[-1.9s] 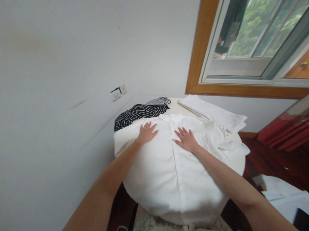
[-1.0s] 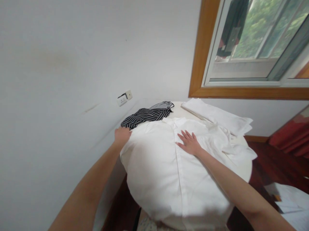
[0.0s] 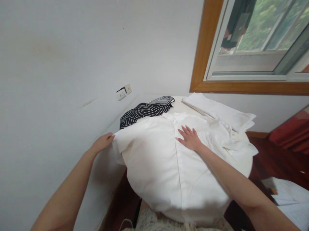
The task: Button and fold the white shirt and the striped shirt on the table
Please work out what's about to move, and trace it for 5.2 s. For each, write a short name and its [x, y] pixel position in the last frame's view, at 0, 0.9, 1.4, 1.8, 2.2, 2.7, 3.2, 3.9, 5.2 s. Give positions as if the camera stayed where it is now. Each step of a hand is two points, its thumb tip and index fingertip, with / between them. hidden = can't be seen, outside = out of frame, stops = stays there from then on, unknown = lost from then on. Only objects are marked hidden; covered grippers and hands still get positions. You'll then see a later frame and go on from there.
left hand: [115, 134]/[115, 137] [172, 130]/[168, 129] [147, 142]/[142, 144] [171, 142]/[166, 143] [193, 142]/[188, 145] [182, 130]/[186, 129] [156, 147]/[159, 141] [147, 144]/[149, 142] [135, 143]/[136, 140]

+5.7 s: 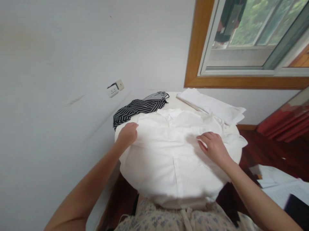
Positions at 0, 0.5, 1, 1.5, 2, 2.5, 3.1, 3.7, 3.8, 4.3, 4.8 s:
left hand: [134, 130]/[138, 127] [144, 124]/[143, 119] [140, 117]/[136, 119] [142, 116]/[138, 113] [154, 126]/[154, 120] [154, 131]/[154, 124] [150, 123]/[149, 116] [152, 133]/[153, 126] stops
right hand: [200, 141]/[197, 140] [175, 152]/[171, 142] [175, 152]/[172, 142] [175, 152]/[172, 142] [175, 152]/[172, 142] [176, 152]/[172, 142] [175, 152]/[172, 142] [154, 138]/[156, 129] [152, 140]/[156, 131] [172, 147]/[174, 136] [193, 152]/[194, 141]

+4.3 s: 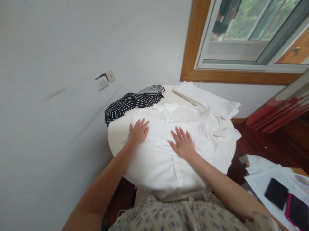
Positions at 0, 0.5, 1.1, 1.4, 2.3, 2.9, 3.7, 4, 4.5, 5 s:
right hand: [170, 142]/[172, 131] [190, 147]/[191, 136] [196, 149]/[195, 140] [200, 152]/[199, 143] [150, 141]/[152, 129] [191, 152]/[188, 140] [206, 152]/[202, 150] [209, 153]/[204, 151] [213, 155]/[207, 151] [186, 154]/[182, 143]

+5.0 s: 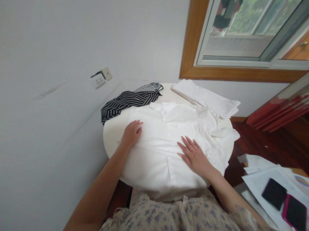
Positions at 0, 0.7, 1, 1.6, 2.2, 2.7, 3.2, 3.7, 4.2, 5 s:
left hand: [141, 128]/[142, 123] [174, 148]/[179, 139] [156, 136]/[159, 127] [141, 118]/[135, 112] [153, 121]/[151, 114] [144, 112]/[141, 107] [155, 130]/[154, 122] [153, 131]/[153, 124] unknown
right hand: [181, 155]/[178, 144] [189, 161]/[185, 148] [188, 162]/[185, 148] [188, 162]/[185, 149] [189, 161]/[185, 149] [189, 161]/[185, 149] [189, 161]/[185, 149] [221, 119]/[221, 117] [217, 112]/[217, 114] [184, 113]/[185, 114]

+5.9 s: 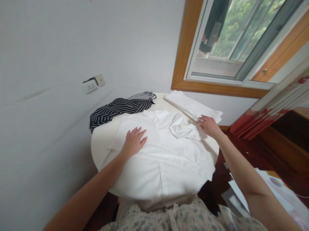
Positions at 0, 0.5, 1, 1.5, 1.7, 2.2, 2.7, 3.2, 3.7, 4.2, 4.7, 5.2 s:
left hand: [146, 138]/[146, 131] [146, 138]/[146, 131] [149, 148]/[152, 141] [143, 169]/[140, 154] [133, 165]/[128, 154] [118, 164]/[115, 171] [100, 176]/[97, 185] [100, 186]/[100, 191] [107, 175]/[105, 176] [107, 177]/[102, 183] stops
right hand: [203, 125]/[197, 124] [203, 137]/[202, 138] [158, 146]/[156, 147] [171, 139]/[165, 134] [188, 137]/[185, 130] [194, 136]/[193, 135] [198, 138]/[196, 135] [196, 139]/[188, 132] [188, 122]/[185, 121] [176, 115]/[179, 116] [179, 113]/[180, 113] [145, 157]/[142, 144]

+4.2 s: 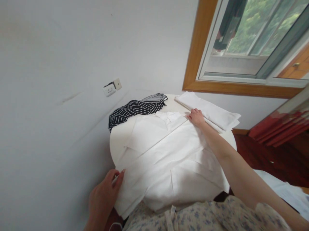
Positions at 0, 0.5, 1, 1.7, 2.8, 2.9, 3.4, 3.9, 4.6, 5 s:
left hand: [123, 173]/[119, 177] [123, 172]/[118, 177] [124, 171]/[120, 176] [123, 171]/[120, 177] [124, 171]/[120, 177] [124, 171]/[121, 177] [135, 165]/[135, 158] [161, 167]/[160, 153] [140, 180]/[140, 164] [139, 170]/[138, 162]
right hand: [188, 116]/[191, 117] [191, 114]/[192, 114] [157, 157]/[154, 144] [191, 124]/[192, 119] [195, 142]/[194, 133] [197, 141]/[195, 133] [172, 151]/[170, 142] [163, 156]/[159, 146] [176, 144]/[175, 134] [190, 136]/[190, 129]

